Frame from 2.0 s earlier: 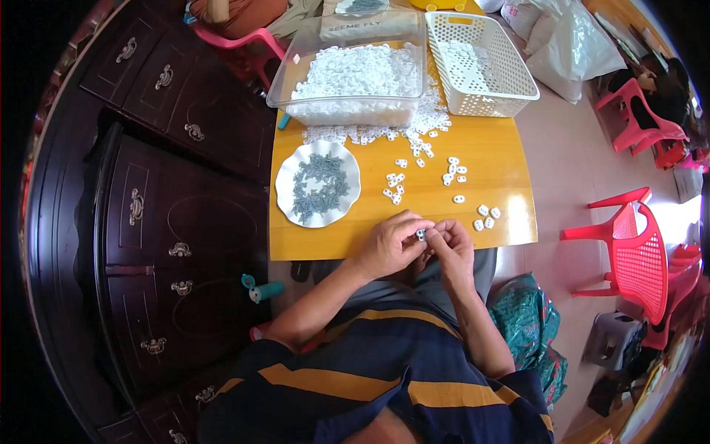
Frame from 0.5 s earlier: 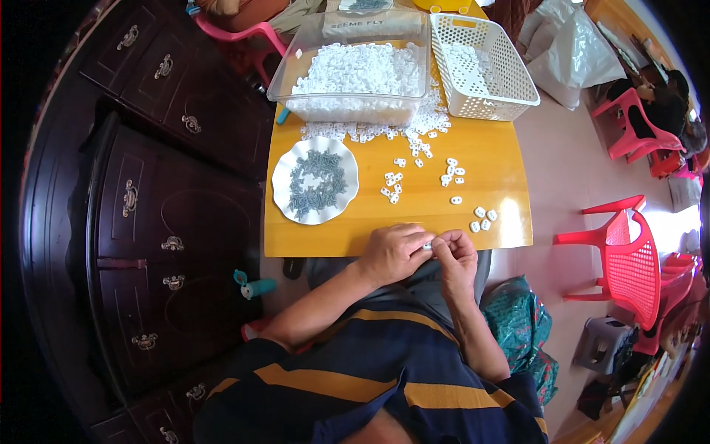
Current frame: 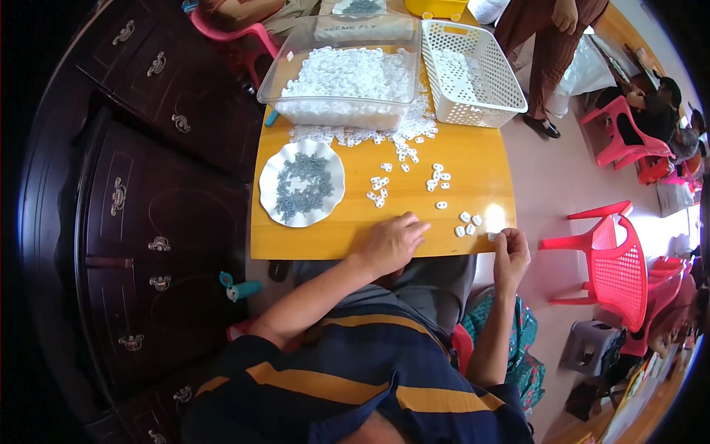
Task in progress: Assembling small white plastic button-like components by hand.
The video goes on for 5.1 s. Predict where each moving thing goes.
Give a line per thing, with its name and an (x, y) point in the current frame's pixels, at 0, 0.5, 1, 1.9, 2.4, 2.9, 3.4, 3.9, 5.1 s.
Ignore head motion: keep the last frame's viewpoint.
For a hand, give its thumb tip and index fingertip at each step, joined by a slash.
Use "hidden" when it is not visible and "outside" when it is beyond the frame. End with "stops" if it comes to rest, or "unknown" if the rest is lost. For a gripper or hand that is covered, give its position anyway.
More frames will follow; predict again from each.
white plastic button piece: hidden hidden hidden (449, 177) (437, 205) (423, 237) (419, 240) (419, 241) (450, 240)
left hand: (423, 241)/(427, 226) (455, 252)/(451, 249) (450, 256)/(445, 253) (407, 250)/(406, 250) (396, 241)/(397, 238) (414, 231)/(415, 226) (413, 234)/(413, 228) (415, 236)/(416, 232) (441, 208)/(438, 202)
right hand: (502, 233)/(502, 235) (494, 222)/(497, 223) (481, 216)/(484, 212) (449, 185)/(456, 186) (451, 195)/(455, 194) (430, 236)/(429, 230) (425, 239)/(426, 234) (424, 241)/(430, 240) (456, 240)/(463, 239)

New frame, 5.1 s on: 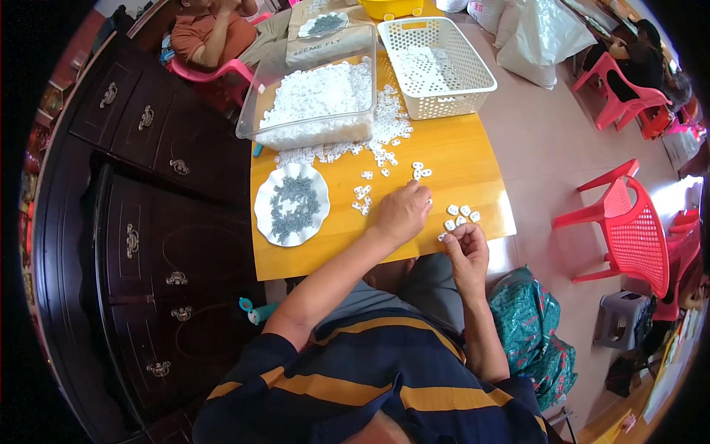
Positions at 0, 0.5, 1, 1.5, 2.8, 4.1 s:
white plastic button piece: (442, 236) (447, 231) (451, 209) (439, 219) (413, 245) (410, 239)
white two-hole plastic piece: (428, 201) (425, 215) hidden hidden (401, 235) (406, 238)
left hand: (429, 206)/(425, 200) (426, 217)/(425, 212) (448, 258)/(448, 255) (437, 265)/(440, 257) (398, 240)/(406, 230) (404, 242)/(413, 233)
right hand: (447, 236)/(454, 234) (453, 229)/(460, 227) (461, 209)/(463, 206) (443, 218)/(447, 215) (418, 241)/(424, 235) (416, 238)/(422, 234)

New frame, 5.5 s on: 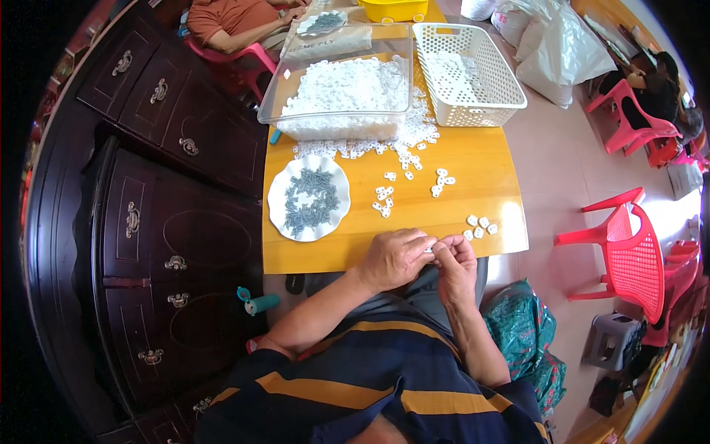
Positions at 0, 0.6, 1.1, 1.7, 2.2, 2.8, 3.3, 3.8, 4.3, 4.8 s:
white plastic button piece: (429, 249) (479, 233) (480, 227) hidden hidden hidden (479, 228) stops
white plastic button piece: hidden hidden hidden hidden hidden hidden (418, 229) (419, 235) (420, 240) (421, 246)
left hand: (433, 256)/(434, 239) (397, 215)/(393, 207) (398, 198)/(393, 194) (392, 197)/(388, 198) (396, 194)/(391, 191) (398, 231)/(394, 229) (399, 250)/(403, 245) (402, 254)/(407, 250) (394, 242)/(395, 234) (413, 241)/(415, 231)
right hand: (439, 243)/(443, 243) (488, 230)/(489, 231) (491, 225)/(493, 225) (444, 200)/(447, 197) (409, 174)/(414, 171) (415, 180)/(422, 178) (420, 232)/(419, 225) (413, 231)/(407, 235) (404, 243)/(399, 246) (425, 245)/(422, 247)

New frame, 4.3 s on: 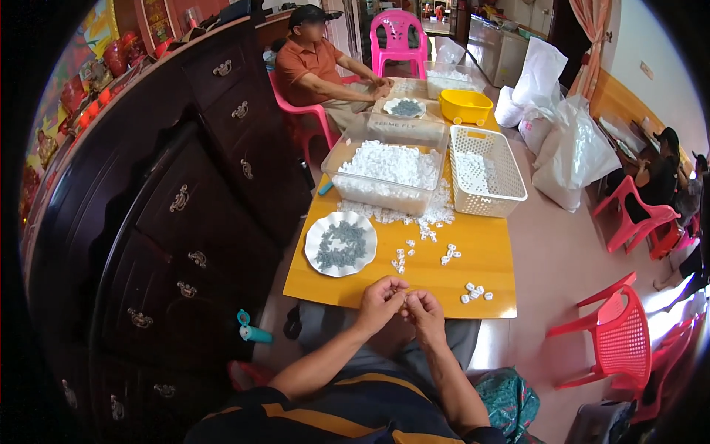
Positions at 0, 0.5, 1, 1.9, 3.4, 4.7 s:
white plastic button piece: (425, 297) (425, 301) (438, 300) (436, 301) (450, 298) (462, 298)
left hand: (404, 293)/(406, 288) (419, 295)/(422, 287) (430, 295)/(432, 288) (429, 296)/(431, 288) (437, 278)/(441, 270) (478, 283)/(487, 278)
right hand: (412, 295)/(407, 298) (428, 302)/(425, 304) (441, 301)/(440, 298) (439, 302)/(439, 299) (454, 299)/(453, 296) (467, 299)/(467, 296)

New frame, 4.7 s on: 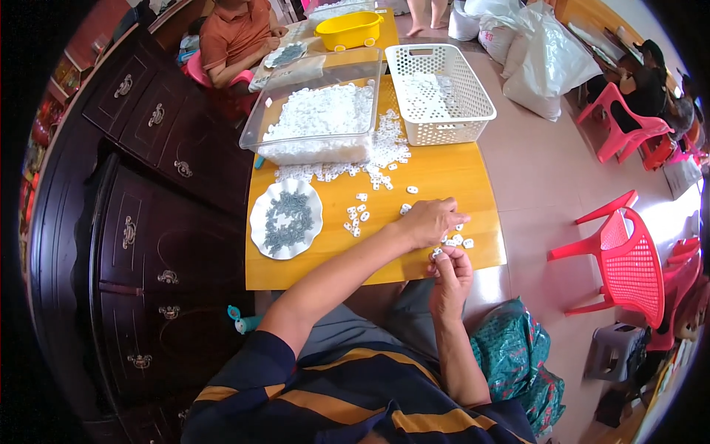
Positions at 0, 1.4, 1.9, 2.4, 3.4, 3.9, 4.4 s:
white plastic button piece: (436, 253) (427, 255) (422, 254) (437, 249) (433, 250) (419, 257) (419, 255)
white two-hole plastic piece: hidden (414, 190) (415, 188) (416, 277) (420, 269) (404, 257) (402, 251)
left hand: (455, 228)/(466, 219) (412, 193)/(415, 181) (414, 191)/(413, 188) (413, 274)/(416, 271) (416, 270)/(424, 260) (399, 256)/(403, 249) (398, 249)/(404, 240)
right hand: (442, 253)/(442, 249) (432, 256)/(434, 251) (428, 255)/(428, 250) (441, 251)/(442, 246) (439, 251)/(438, 245) (424, 258)/(425, 253) (423, 256)/(423, 252)

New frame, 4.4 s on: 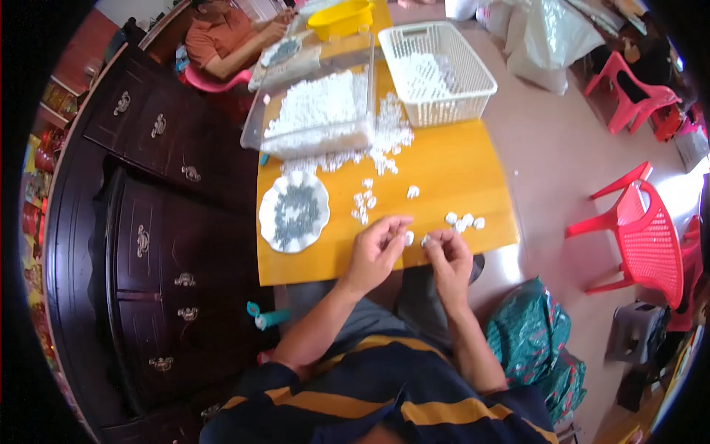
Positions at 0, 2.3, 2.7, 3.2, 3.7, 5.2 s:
white plastic button piece: (426, 241) (413, 247) (411, 247) (416, 246) (417, 249) (419, 231)
left hand: (404, 236)/(409, 227) (405, 249)/(412, 238) (406, 250)/(413, 238) (418, 255)/(419, 235) (418, 256)/(418, 240) (420, 234)/(418, 226)
right hand: (431, 241)/(430, 237) (421, 247)/(421, 244) (418, 249)/(414, 245) (424, 244)/(417, 246) (427, 245)/(418, 247) (446, 238)/(438, 246)

